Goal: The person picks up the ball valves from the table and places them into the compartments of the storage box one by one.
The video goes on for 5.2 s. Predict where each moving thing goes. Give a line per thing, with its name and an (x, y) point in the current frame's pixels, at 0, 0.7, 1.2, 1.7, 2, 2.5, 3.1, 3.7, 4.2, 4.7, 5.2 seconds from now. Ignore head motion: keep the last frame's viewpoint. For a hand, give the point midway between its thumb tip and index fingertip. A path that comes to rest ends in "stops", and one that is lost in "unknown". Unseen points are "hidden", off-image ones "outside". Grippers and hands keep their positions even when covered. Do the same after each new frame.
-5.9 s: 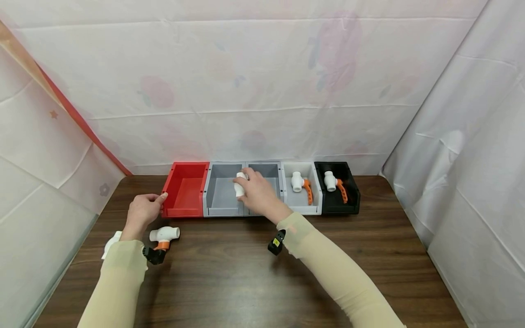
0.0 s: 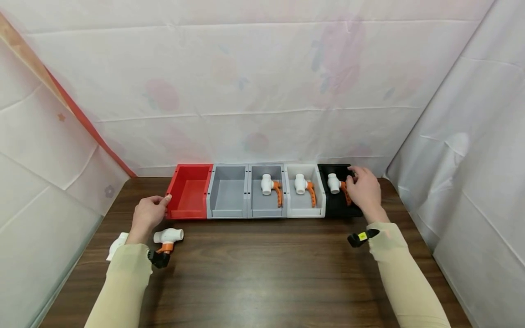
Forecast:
white ball valve with orange handle: (168, 239) (168, 239) (168, 239) (168, 239) (168, 239) (168, 239) (168, 239) (169, 239) (170, 238) (168, 235) (176, 226)
left hand: (160, 200) (159, 200) (160, 200) (158, 200) (159, 203) (160, 217) (163, 240) (163, 248) (164, 244) (163, 243) (171, 230)
right hand: (343, 172) (356, 194) stops

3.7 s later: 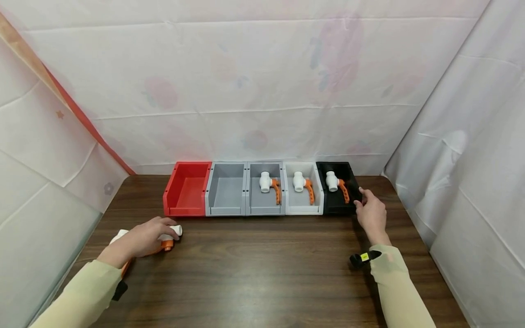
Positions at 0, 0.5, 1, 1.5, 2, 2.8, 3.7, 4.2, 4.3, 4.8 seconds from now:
white ball valve with orange handle: (168, 236) (169, 235) (167, 232) (175, 223) (184, 209) (205, 189) (226, 178) (231, 177) stops
left hand: (162, 245) (163, 241) (161, 240) (169, 227) (179, 212) (199, 190) (222, 180) (227, 178) stops

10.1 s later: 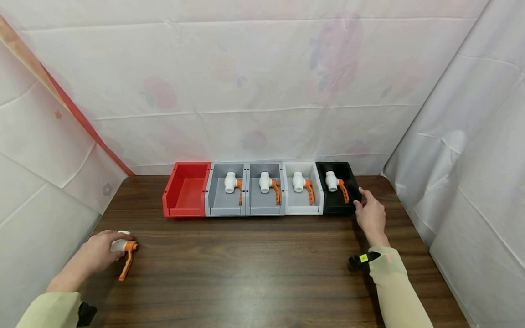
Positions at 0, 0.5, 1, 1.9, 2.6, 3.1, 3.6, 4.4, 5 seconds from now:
white ball valve with orange handle: (122, 246) (122, 245) (131, 230) (156, 196) (167, 181) (178, 177) (189, 178) (196, 179) (197, 181)
left hand: (117, 247) (117, 247) (128, 233) (151, 197) (161, 181) (172, 177) (183, 179) (190, 180) (190, 180)

